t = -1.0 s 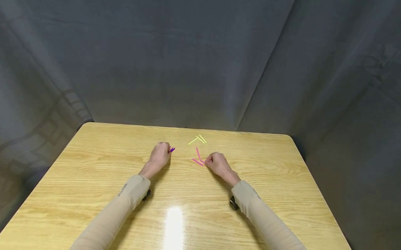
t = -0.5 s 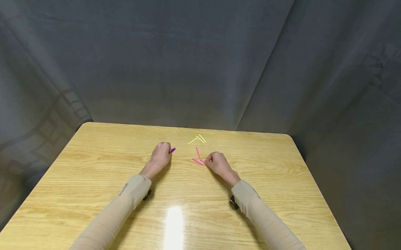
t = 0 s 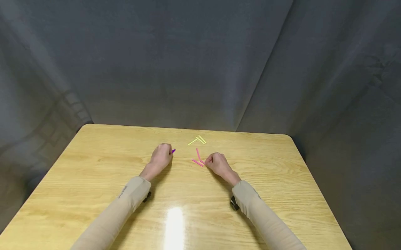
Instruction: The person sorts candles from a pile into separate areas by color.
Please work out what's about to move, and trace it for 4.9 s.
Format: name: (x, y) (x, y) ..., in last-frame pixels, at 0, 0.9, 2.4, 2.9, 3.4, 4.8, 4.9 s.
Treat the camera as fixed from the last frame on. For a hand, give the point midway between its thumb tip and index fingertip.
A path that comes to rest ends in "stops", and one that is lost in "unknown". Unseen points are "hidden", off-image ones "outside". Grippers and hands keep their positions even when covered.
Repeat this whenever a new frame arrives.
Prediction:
pink candle: (201, 162) (201, 162) (209, 159) (214, 158) (217, 158) stops
left hand: (171, 156) (184, 162) (186, 168) (185, 169) (186, 169) (194, 160) (195, 160)
right hand: (208, 165) (208, 165) (213, 162) (218, 161) stops

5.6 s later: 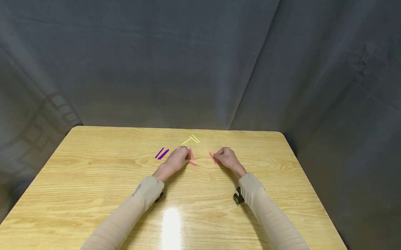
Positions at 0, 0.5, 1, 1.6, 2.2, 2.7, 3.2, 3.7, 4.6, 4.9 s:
pink candle: (192, 163) (193, 163) (194, 163) (197, 165) (200, 167) (200, 167) (198, 168) (198, 168) (211, 160) (213, 160)
left hand: (192, 162) (188, 163) (186, 163) (192, 166) (197, 169) (198, 168) (197, 168) (196, 169) stops
right hand: (217, 158) (218, 157) (218, 158) (218, 158) (218, 158) (207, 161) (202, 167) (202, 168) (216, 161) (219, 161)

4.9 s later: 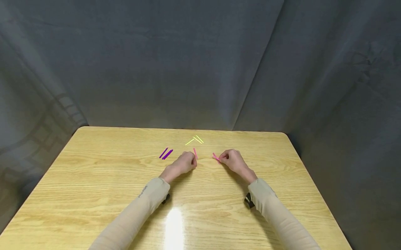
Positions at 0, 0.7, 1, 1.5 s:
left hand: (197, 168) (193, 158) (194, 153) (198, 155)

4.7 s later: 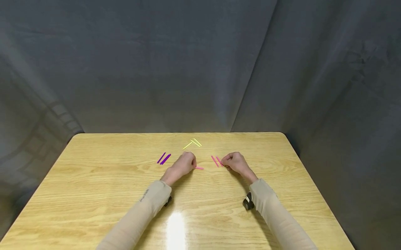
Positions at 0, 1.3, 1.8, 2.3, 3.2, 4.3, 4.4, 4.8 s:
pink candle: (199, 168) (203, 170) (201, 170) (201, 170) (218, 159) (222, 160) stops
right hand: (225, 164) (209, 168) (206, 171) (207, 170) (224, 163) (230, 164) stops

